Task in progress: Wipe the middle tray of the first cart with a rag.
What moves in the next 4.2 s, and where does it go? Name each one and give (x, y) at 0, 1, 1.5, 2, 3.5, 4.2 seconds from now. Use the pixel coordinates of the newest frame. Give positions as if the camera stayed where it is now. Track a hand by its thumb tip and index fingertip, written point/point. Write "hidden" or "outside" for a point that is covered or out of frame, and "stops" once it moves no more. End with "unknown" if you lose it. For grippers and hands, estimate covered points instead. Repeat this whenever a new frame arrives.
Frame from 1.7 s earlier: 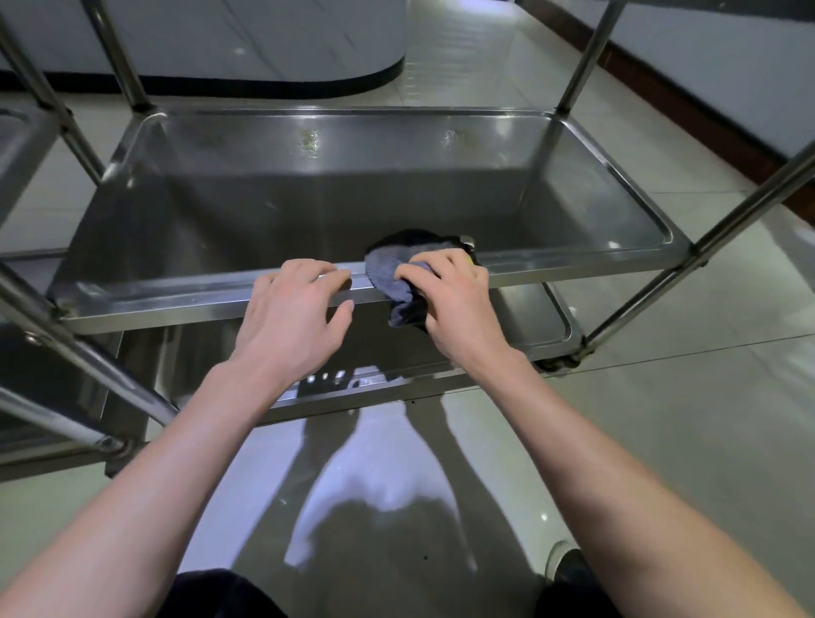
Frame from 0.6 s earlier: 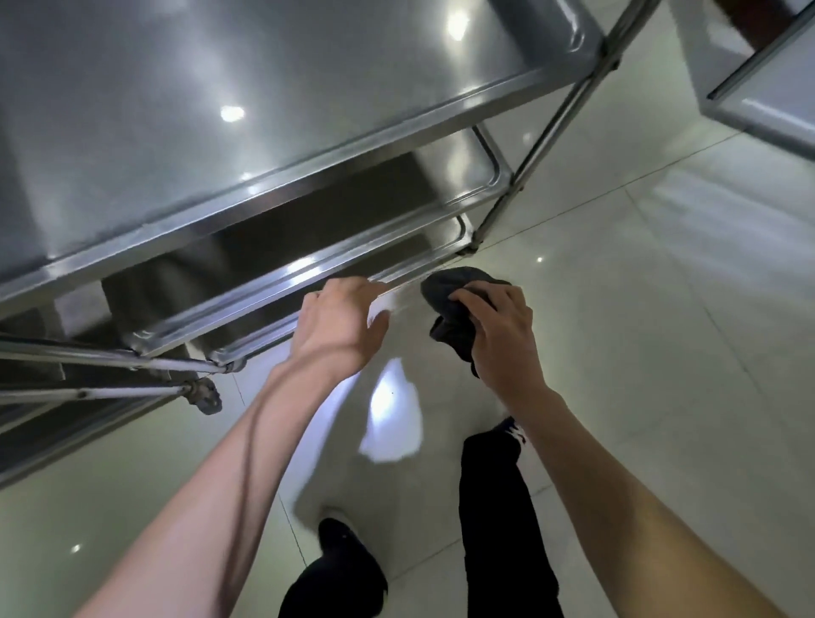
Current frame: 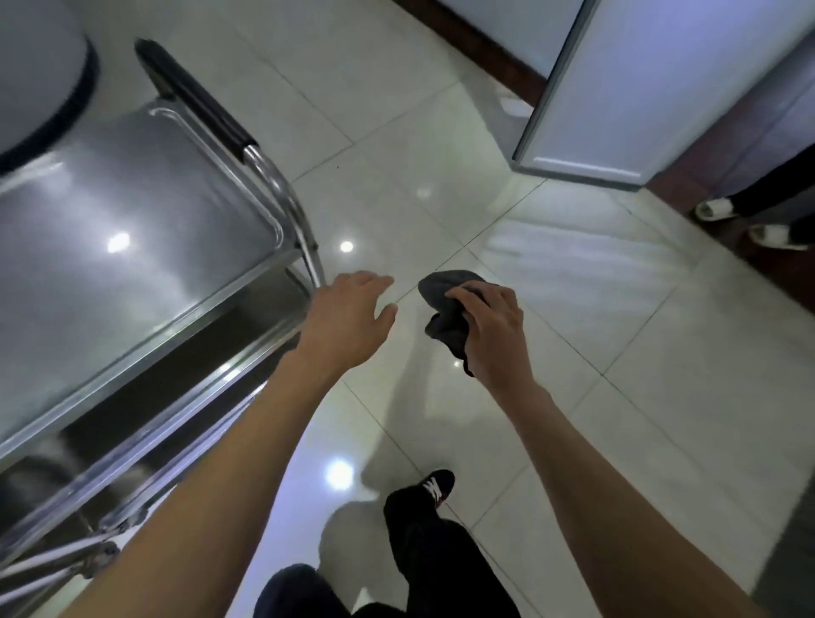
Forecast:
dark grey and yellow rag: (453, 312) (494, 29) outside outside outside outside
left hand: (393, 303)/(386, 274) (453, 26)/(447, 11) outside outside outside outside
right hand: (463, 314)/(455, 293) (510, 18)/(494, 13) outside outside outside outside

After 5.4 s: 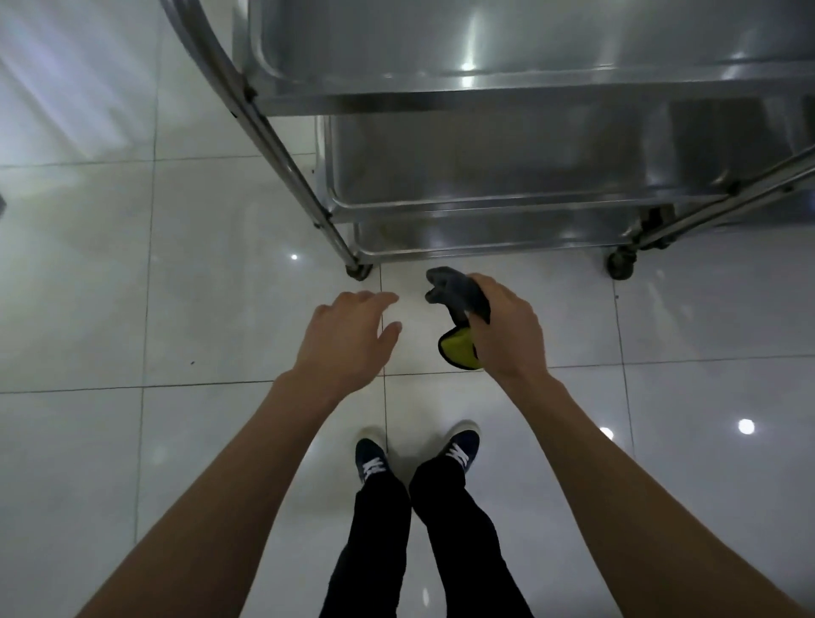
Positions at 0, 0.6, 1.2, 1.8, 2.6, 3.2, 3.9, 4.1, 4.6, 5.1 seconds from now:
dark grey and yellow rag: (460, 313) (434, 220) (425, 194) (420, 200) (356, 196) (367, 193) (514, 184) (544, 180) (480, 175) (339, 161)
left hand: (397, 319)/(393, 290) (378, 249)/(380, 230) (376, 230)/(376, 216) (361, 230)/(355, 219) (337, 238)/(333, 219) (349, 240)/(333, 226) (412, 231)/(409, 221) (415, 234)/(410, 223) (380, 226)/(377, 213) (360, 234)/(358, 209)
right hand: (469, 298)/(466, 286) (448, 224)/(438, 197) (429, 209)/(421, 182) (407, 210)/(404, 194) (349, 210)/(333, 190) (359, 206)/(343, 189) (505, 193)/(497, 173) (534, 190)/(528, 168) (465, 186)/(459, 164) (332, 175)/(314, 159)

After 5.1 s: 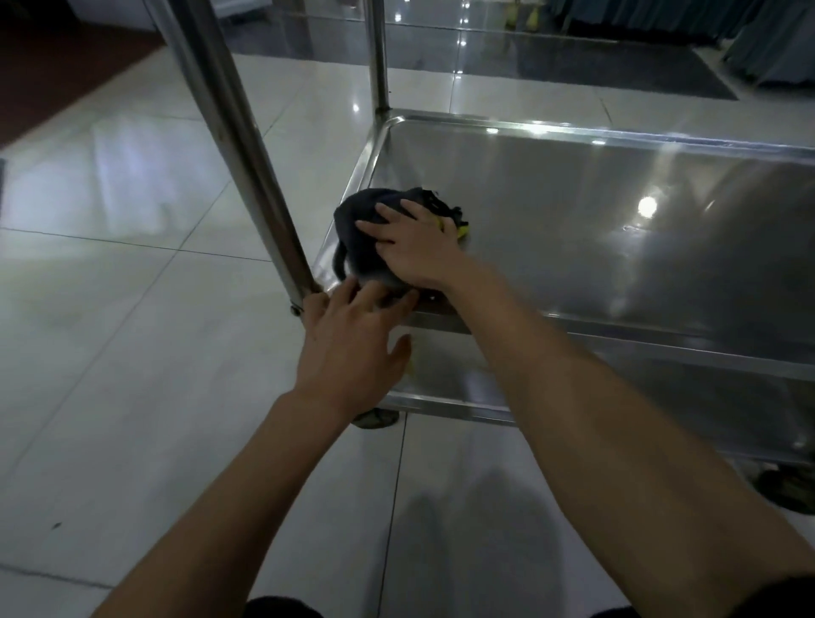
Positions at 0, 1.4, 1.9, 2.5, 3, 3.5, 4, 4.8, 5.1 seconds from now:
dark grey and yellow rag: (393, 229) (689, 261) (485, 213) (439, 209) (703, 272) (654, 298) (628, 300) outside outside
left hand: (405, 334)/(410, 293) (480, 290)/(445, 286) (432, 286)/(410, 277) (429, 286)/(413, 275) (440, 291)/(429, 295) (452, 304)/(442, 301) (457, 337)/(480, 291) (754, 343)/(740, 339) (787, 341)/(741, 349)
right hand: (378, 244)/(356, 223) (657, 262)/(647, 244) (458, 219)/(446, 205) (423, 218)/(405, 211) (682, 269)/(670, 250) (631, 308)/(613, 286) (607, 310)/(592, 285) outside outside

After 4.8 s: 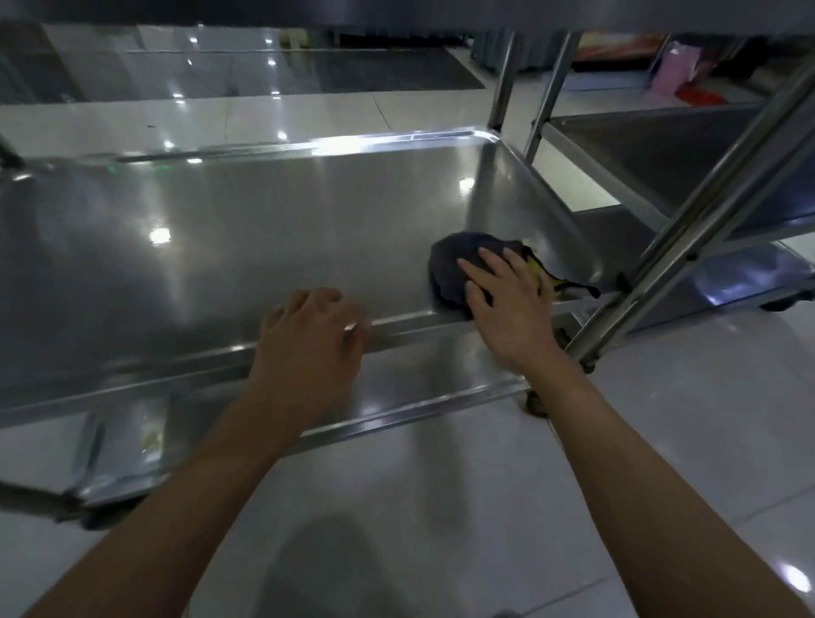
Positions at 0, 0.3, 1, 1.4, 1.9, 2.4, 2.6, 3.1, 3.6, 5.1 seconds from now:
dark grey and yellow rag: (486, 270) (558, 257) (398, 268) (307, 271) (516, 242) (563, 247) (561, 266) (484, 291) (326, 254) (565, 282)
left hand: (357, 327)/(356, 325) (374, 317)/(364, 331) (288, 321)/(276, 322) (280, 328)/(271, 330) (406, 293)/(397, 292) (409, 289)/(400, 296) (410, 295)/(399, 303) (366, 309)/(366, 297) (293, 313)/(290, 315) (450, 298)/(404, 279)
right hand: (473, 281)/(463, 263) (541, 262)/(530, 243) (374, 278)/(360, 257) (292, 283)/(272, 270) (499, 244)/(487, 227) (551, 255)/(536, 238) (552, 276)/(538, 257) (469, 306)/(451, 285) (308, 272)/(286, 256) (559, 295)/(537, 279)

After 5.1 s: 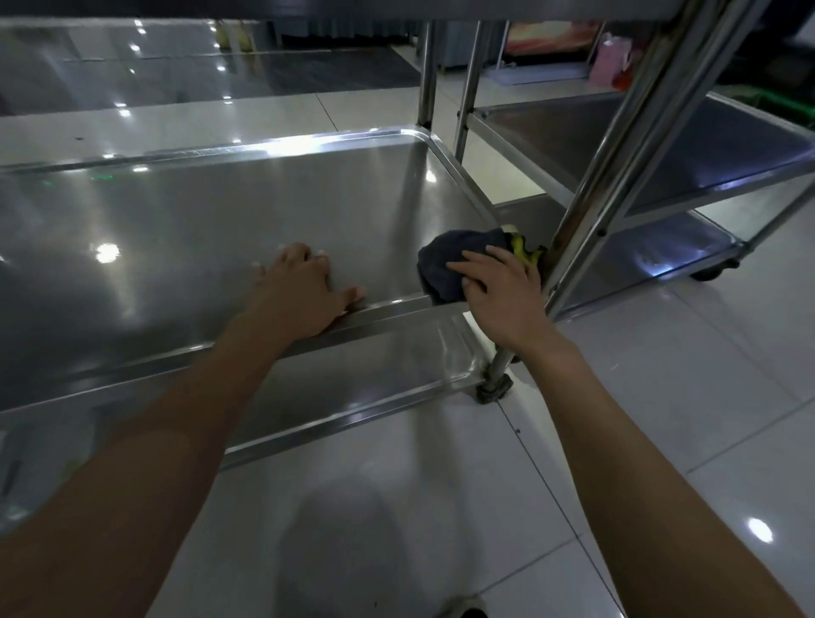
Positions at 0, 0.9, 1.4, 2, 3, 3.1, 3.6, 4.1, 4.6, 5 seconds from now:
dark grey and yellow rag: (474, 262) (119, 338) outside outside (124, 484) (146, 477) (216, 440) (138, 459) (152, 460) (141, 460)
left hand: (362, 287)/(321, 273) outside outside outside (22, 570)/(30, 557) (46, 571)/(52, 558) (104, 547)/(102, 520) (51, 558)/(54, 532) (50, 565)/(49, 529) (42, 561)/(32, 530)
right hand: (468, 275)/(449, 262) (89, 381)/(81, 354) outside outside (136, 495)/(104, 489) (160, 480)/(140, 470) (222, 438)/(217, 430) (144, 453)/(133, 445) (142, 477)/(137, 448) (126, 485)/(123, 451)

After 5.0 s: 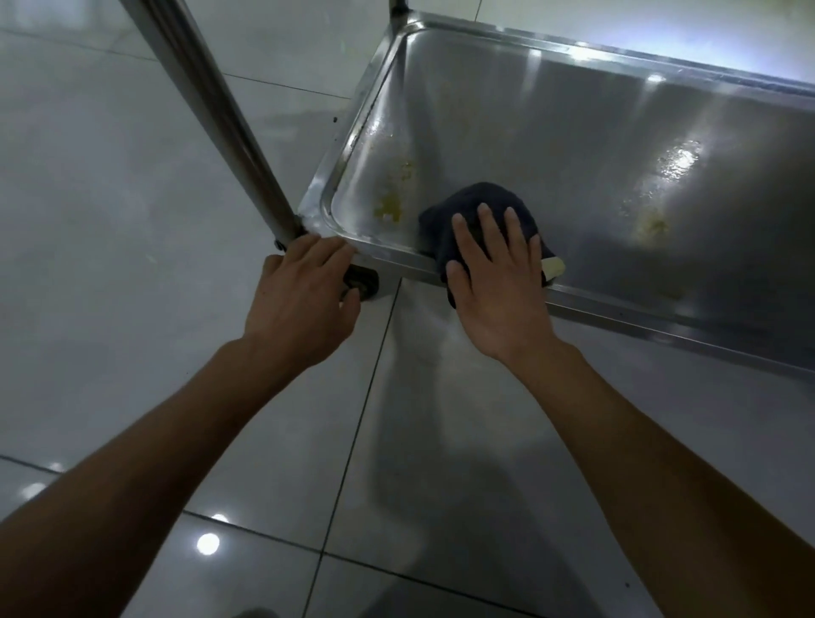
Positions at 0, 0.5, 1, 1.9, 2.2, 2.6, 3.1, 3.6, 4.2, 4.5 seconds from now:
dark grey and yellow rag: (484, 238) (392, 214) (385, 211) (371, 205) (412, 215) (592, 260) (772, 308) (587, 237) (378, 169) (404, 168)
left hand: (353, 290)/(349, 249) (340, 291)/(339, 250) (334, 292)/(335, 254) (329, 286)/(329, 259) (350, 287)/(356, 238) (501, 311)/(509, 271) (570, 306)/(573, 276) (420, 247)/(403, 242) (347, 261)/(347, 250) (361, 254)/(350, 251)
right hand: (459, 258)/(464, 214) (365, 224)/(364, 186) (368, 227)/(368, 190) (352, 227)/(328, 193) (387, 235)/(376, 198) (565, 272)/(556, 236) (737, 314)/(737, 273) (554, 241)/(555, 201) (349, 185)/(333, 146) (378, 187)/(363, 147)

